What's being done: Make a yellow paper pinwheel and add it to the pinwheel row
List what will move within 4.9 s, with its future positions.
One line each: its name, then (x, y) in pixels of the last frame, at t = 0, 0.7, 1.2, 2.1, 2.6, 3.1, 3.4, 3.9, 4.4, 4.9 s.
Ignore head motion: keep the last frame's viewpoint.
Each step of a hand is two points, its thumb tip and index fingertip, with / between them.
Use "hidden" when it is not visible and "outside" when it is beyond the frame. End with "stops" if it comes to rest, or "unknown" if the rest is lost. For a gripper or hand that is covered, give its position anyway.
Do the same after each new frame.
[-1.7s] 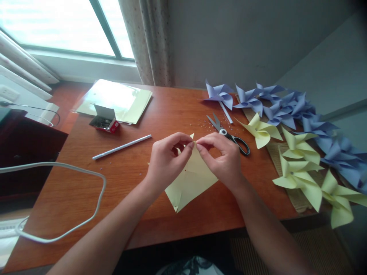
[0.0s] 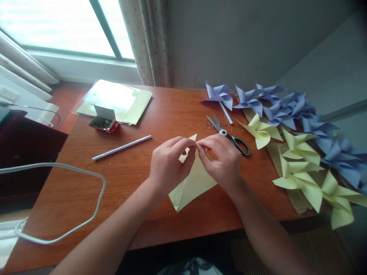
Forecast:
yellow paper square: (192, 174) (191, 174) (189, 172) (194, 174) (193, 171) (188, 166) (188, 166) (187, 161) stops
black-handled scissors: (225, 134) (225, 134) (225, 134) (225, 134) (225, 134) (224, 136) (225, 132) (210, 138) (208, 141) (208, 142)
left hand: (193, 149)/(195, 151) (191, 147)/(193, 148) (192, 143)/(192, 148) (197, 149)/(199, 153) (200, 149)/(197, 149) (195, 145)/(193, 145) (194, 143)/(191, 144) (192, 141)/(190, 140) (190, 142)/(192, 140) (192, 142)/(193, 143)
right hand: (200, 145)/(197, 147) (199, 149)/(192, 145) (206, 146)/(190, 142) (199, 146)/(201, 149) (204, 146)/(202, 146) (228, 149)/(231, 132) (230, 143)/(234, 130) (208, 156)/(210, 130) (209, 157)/(210, 131) (212, 154)/(209, 131)

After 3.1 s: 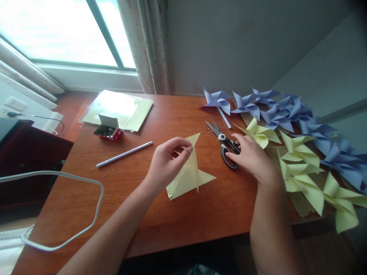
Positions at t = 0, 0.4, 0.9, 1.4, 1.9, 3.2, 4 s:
yellow paper square: (189, 171) (188, 170) (187, 166) (186, 164) (187, 165) (185, 166) (179, 173)
black-handled scissors: (224, 140) (224, 136) (209, 144) (207, 146) (207, 147) (206, 146) (223, 137)
right hand: (228, 152)/(230, 137) (229, 147)/(233, 134) (208, 160)/(209, 135) (209, 161)/(209, 137) (211, 158)/(208, 137) (210, 158)/(208, 138) (219, 148)/(220, 140)

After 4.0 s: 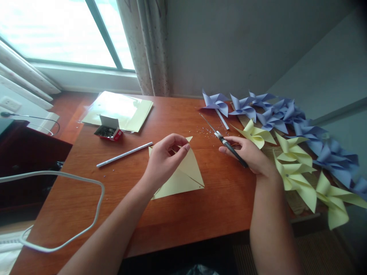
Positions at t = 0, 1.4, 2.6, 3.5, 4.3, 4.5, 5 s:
yellow paper square: (179, 172) (179, 172) (182, 176) (182, 177) (182, 148) (187, 147) (189, 148)
black-handled scissors: (221, 138) (218, 138) (241, 152) stops
left hand: (192, 147)/(187, 148) (193, 148)/(188, 150) (195, 150)/(191, 150) (195, 149)/(190, 155) (160, 127)/(153, 121) (166, 128)/(161, 125) (171, 130)/(169, 133)
right hand: (218, 149)/(218, 141) (218, 144)/(219, 137) (197, 156)/(198, 159) (194, 156)/(195, 159) (202, 128)/(202, 131) (211, 127)/(209, 131) (214, 128)/(214, 132)

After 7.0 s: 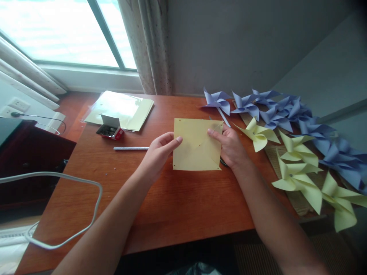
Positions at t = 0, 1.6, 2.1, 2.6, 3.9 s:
yellow paper square: (198, 145) (191, 152) (191, 154) stops
left hand: (184, 138)/(186, 138) (119, 131)/(111, 132) (119, 131)/(114, 128) unknown
right hand: (208, 130)/(208, 128) (203, 133)/(204, 135) (202, 135)/(202, 137) stops

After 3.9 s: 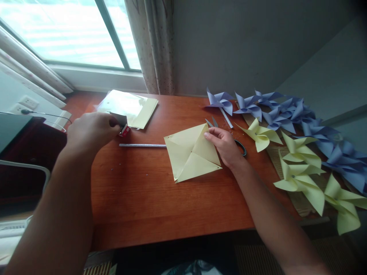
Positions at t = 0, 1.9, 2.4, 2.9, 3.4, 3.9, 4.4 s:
small metal pin: hidden hidden hidden hidden (158, 124) (178, 134) (173, 130)
right hand: (203, 134)/(204, 136) (203, 134)/(203, 136) (203, 134)/(203, 136) (203, 134)/(203, 136) (204, 134)/(204, 136) (197, 142)/(196, 136) (204, 138)/(203, 137)

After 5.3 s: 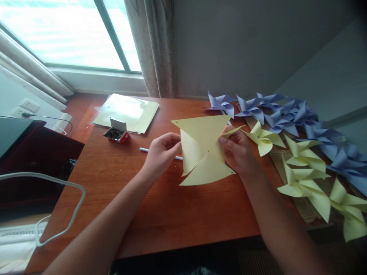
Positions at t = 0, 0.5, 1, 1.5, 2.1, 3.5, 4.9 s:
yellow paper square: (205, 150) (193, 155) (193, 159) (194, 160) (193, 160) (199, 151) (191, 140)
left hand: (188, 145)/(186, 144) (198, 159)/(197, 151) (201, 161)/(200, 147) (200, 157)/(200, 145) (199, 158)/(199, 145) (176, 132)/(198, 140) (188, 146)/(189, 143)
right hand: (218, 138)/(222, 138) (205, 144)/(208, 140) (202, 147)/(205, 141) (202, 147)/(204, 140) (201, 149)/(203, 141) (207, 141)/(210, 135) (189, 163)/(184, 162)

